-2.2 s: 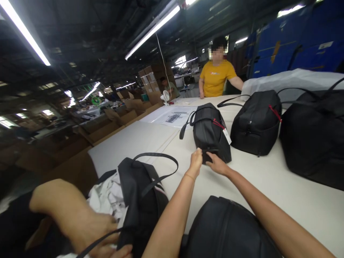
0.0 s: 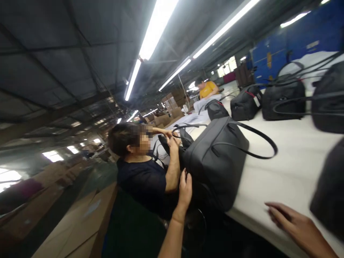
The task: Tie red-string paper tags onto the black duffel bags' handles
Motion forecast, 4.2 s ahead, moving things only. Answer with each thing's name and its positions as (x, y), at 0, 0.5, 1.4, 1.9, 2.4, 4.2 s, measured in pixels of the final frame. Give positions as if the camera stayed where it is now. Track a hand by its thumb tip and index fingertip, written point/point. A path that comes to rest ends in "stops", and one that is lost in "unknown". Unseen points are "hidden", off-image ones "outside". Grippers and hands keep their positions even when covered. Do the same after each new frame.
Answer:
black duffel bag: (216, 161) (211, 157) (241, 170) (242, 171) (244, 171) (239, 150)
left hand: (188, 172)/(185, 167) (193, 185)/(190, 174) (216, 177)/(211, 169) (202, 144)/(191, 129) (230, 124)/(232, 132) (203, 134)/(201, 134)
right hand: (269, 208)/(265, 207) (282, 207)/(279, 203) (295, 222)/(292, 204) unknown

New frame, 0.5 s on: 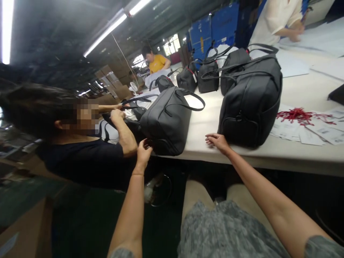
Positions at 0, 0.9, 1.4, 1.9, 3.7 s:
black duffel bag: (166, 122) (187, 128) (188, 127) (188, 125) (185, 115)
left hand: (154, 147)/(149, 140) (170, 131)/(166, 128) (156, 108)/(143, 95) (173, 80)/(176, 89) (156, 104)/(155, 105)
right hand: (207, 138)/(206, 138) (212, 143)/(211, 136) unknown

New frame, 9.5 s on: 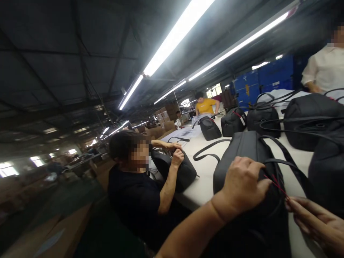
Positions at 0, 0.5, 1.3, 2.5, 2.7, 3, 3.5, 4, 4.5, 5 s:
white paper tag with red string: (288, 201) (287, 205) (290, 218) (271, 182) (277, 189) (274, 191) (277, 204) (276, 191) (281, 185) (281, 184)
left hand: (273, 182)/(267, 169) (267, 176)/(267, 163) (267, 175)/(269, 177) (251, 156)/(250, 152) (254, 156)/(255, 152) (255, 155)/(256, 153) (250, 152)/(250, 154) (253, 152)/(252, 154) (259, 157)/(262, 157) (256, 156)/(257, 157)
right hand: (289, 203)/(287, 200) (280, 181)/(273, 185) (275, 176)/(266, 180) (254, 149)/(255, 154) (253, 151)/(252, 154) (251, 155)/(249, 156) (260, 171)/(260, 165) (270, 172)/(266, 169) (254, 151)/(252, 151) (261, 152)/(260, 155)

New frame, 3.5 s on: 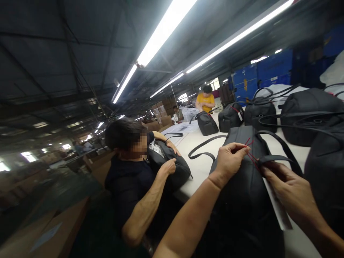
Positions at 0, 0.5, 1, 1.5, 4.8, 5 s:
white paper tag with red string: (275, 201) (275, 188) (281, 181) (281, 181) (274, 179) (271, 181)
left hand: (250, 148)/(249, 150) (254, 148)/(252, 150) (260, 153)/(262, 153) (256, 152)/(257, 153) (260, 158)/(261, 154) (259, 159)/(260, 157)
right hand: (260, 167)/(259, 161) (271, 169)/(266, 166) (255, 148)/(252, 147) (262, 149)/(260, 151) (258, 156)/(263, 157) (257, 156)/(261, 159)

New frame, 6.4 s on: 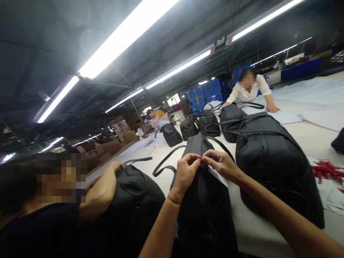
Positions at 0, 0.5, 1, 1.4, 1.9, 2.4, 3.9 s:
white paper tag with red string: (217, 175) (217, 174) (217, 174) (217, 175) (215, 172) (203, 165) (208, 169)
right hand: (202, 159)/(202, 161) (203, 160)/(203, 161) (201, 160)/(201, 159) (202, 163)/(202, 162) (199, 155)/(200, 156) (197, 165)/(193, 159) (204, 166)/(204, 170)

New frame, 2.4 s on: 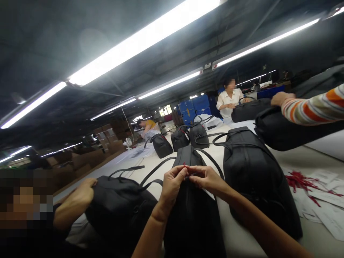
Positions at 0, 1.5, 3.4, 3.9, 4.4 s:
white paper tag with red string: (192, 178) (198, 182) (214, 197) stops
right hand: (187, 177)/(182, 171) (193, 179)/(194, 183) (233, 153)/(239, 137) (215, 150)/(218, 150) (222, 158)/(220, 155)

